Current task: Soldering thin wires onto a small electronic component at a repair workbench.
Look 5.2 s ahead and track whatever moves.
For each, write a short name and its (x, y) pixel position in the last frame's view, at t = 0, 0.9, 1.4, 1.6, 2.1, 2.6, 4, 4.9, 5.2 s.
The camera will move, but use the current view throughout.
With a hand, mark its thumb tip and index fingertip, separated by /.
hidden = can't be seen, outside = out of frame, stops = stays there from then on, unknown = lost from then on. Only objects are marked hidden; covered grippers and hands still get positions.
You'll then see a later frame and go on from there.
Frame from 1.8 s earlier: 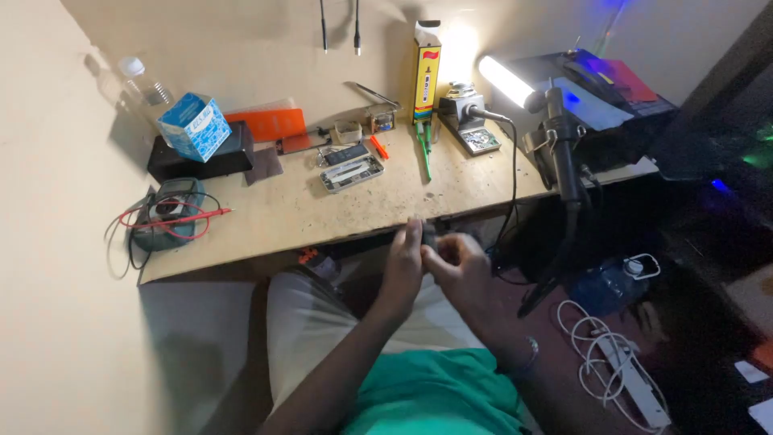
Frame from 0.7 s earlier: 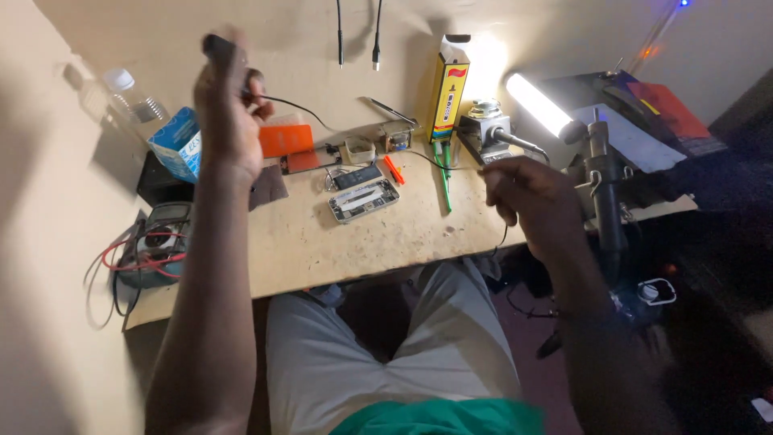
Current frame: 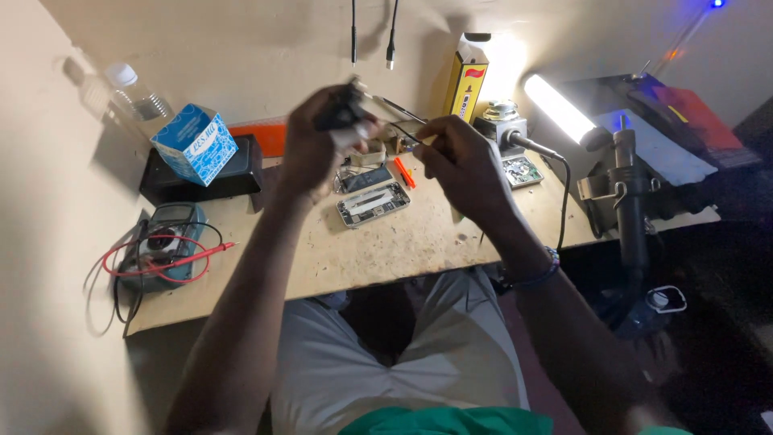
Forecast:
black power adapter with thin cord: (339, 109) (273, 72) (345, 70) (319, 63) (233, 47) (251, 58) (300, 80) (329, 96) (333, 100)
left hand: (375, 127)/(360, 92) (301, 83)/(291, 59) (373, 88)/(362, 67) (347, 84)/(338, 64) (268, 57)/(255, 37) (272, 50)/(257, 33) (314, 73)/(303, 52) (347, 101)/(341, 74) (352, 105)/(346, 78)
right hand: (419, 150)/(417, 138) (457, 71)/(450, 70) (381, 69)/(378, 68) (386, 73)/(384, 69) (432, 61)/(427, 62) (399, 82)/(398, 78) (377, 109)/(372, 102) (375, 111)/(375, 95) (371, 111)/(371, 102)

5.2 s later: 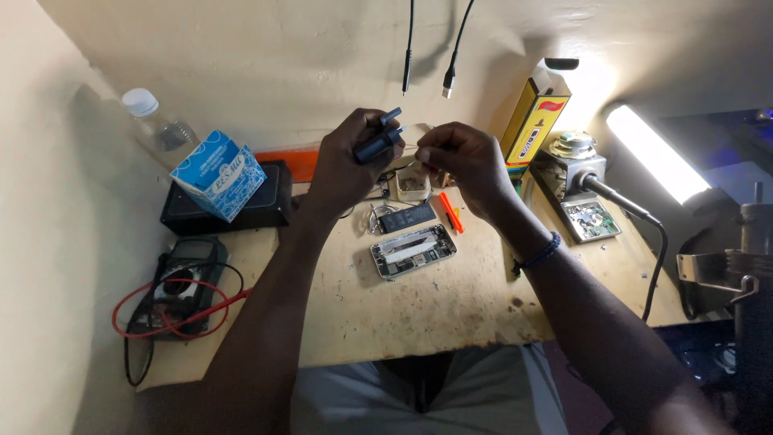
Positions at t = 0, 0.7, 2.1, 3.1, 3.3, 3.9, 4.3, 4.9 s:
black power adapter with thin cord: (377, 143) (380, 143) (349, 130) (225, 30) (231, 30) (233, 53) (235, 68) (342, 109)
opened silver phone body: (412, 251) (412, 251) (403, 246) (347, 196) (320, 195) (331, 184) stops
flat black phone battery: (406, 217) (406, 217) (406, 217) (406, 217) (406, 217) (406, 217) (397, 219) (432, 251)
left hand: (400, 151)/(396, 120) (395, 151)/(399, 126) (376, 137)/(369, 113) outside/(237, 21) outside/(245, 21) unknown
right hand: (421, 155)/(422, 144) (428, 153)/(428, 145) (423, 266)/(396, 230) (359, 221)/(348, 182) (337, 214)/(322, 178) (416, 202)/(396, 192) (414, 221)/(407, 215) (445, 231)/(429, 236)

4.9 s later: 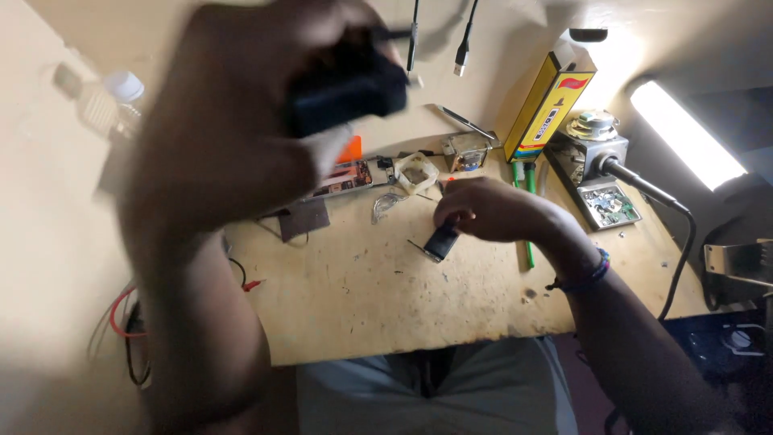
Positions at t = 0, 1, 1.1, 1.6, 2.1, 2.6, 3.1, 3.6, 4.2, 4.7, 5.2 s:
black power adapter with thin cord: (345, 92) (412, 171) (391, 169) (349, 219) (358, 283) stops
flat black phone battery: (441, 240) (455, 231) (455, 231) (456, 237) (461, 232) (461, 232) (453, 240) (465, 161) (453, 162) stops
left hand: (347, 127)/(379, 73) (430, 197)/(425, 182) (419, 196)/(401, 190) (375, 241)/(331, 233) (435, 213)/(421, 179) (442, 193)/(447, 186) (426, 160)/(425, 144) (429, 155)/(431, 150) (437, 152)/(430, 138) stops
right hand: (454, 219)/(437, 224) (454, 205)/(446, 205) (454, 207)/(446, 211) (455, 209)/(450, 218) (455, 182)/(445, 186) (454, 177)/(443, 174) (455, 252)/(443, 232) (454, 154)/(460, 148) (452, 149)/(444, 142) stops

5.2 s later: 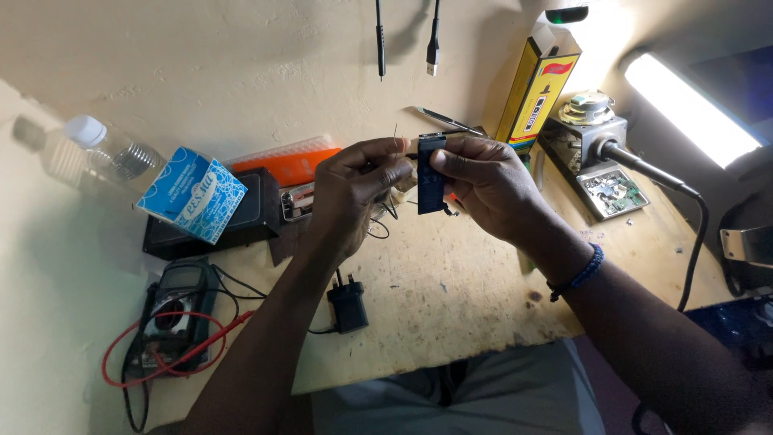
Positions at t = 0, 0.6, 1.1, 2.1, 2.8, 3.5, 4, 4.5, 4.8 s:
flat black phone battery: (431, 174) (465, 244) (459, 246) stops
left hand: (413, 165)/(407, 147) (418, 173)/(413, 160) (430, 191)/(429, 176) (412, 240)/(409, 238) (417, 215)/(424, 213) (422, 198)/(419, 194) (435, 200)/(424, 202) (417, 202)/(422, 196) (425, 202)/(423, 207)
right hand: (432, 157)/(421, 147) (450, 228)/(448, 224) (429, 182)/(430, 168) (462, 174)/(466, 167) (437, 209)/(436, 201) (436, 193)/(434, 193) (429, 192)/(427, 192) (436, 186)/(433, 188) (460, 179)/(460, 175)

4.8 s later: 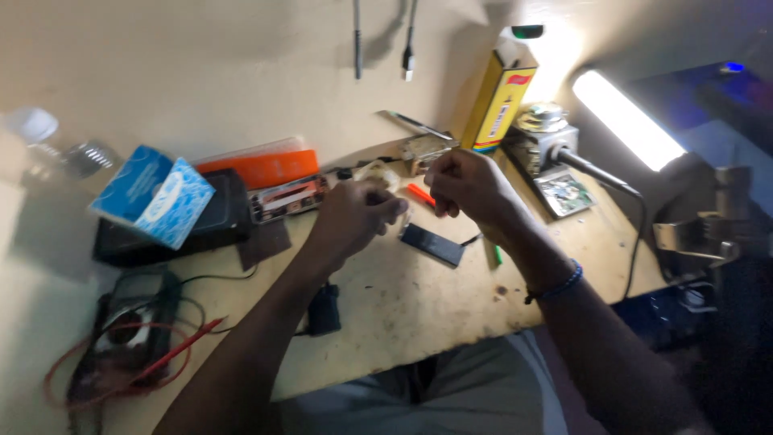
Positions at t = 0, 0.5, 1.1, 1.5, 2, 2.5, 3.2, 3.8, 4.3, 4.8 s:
black soldering iron: (583, 166) (585, 166) (598, 170) (460, 155) (445, 165) (439, 177) stops
left hand: (401, 202)/(398, 207) (396, 210)/(392, 219) (390, 213)/(391, 225) (384, 226)/(387, 229) (389, 229)/(384, 230) stops
right hand: (432, 180)/(432, 177) (581, 160)/(574, 170) (617, 177)/(607, 178) (471, 132)/(461, 141) (440, 160)/(445, 153) (436, 168)/(441, 161) (434, 165)/(439, 161) (434, 164)/(438, 160) (434, 166)/(436, 161) (431, 170)/(436, 164)

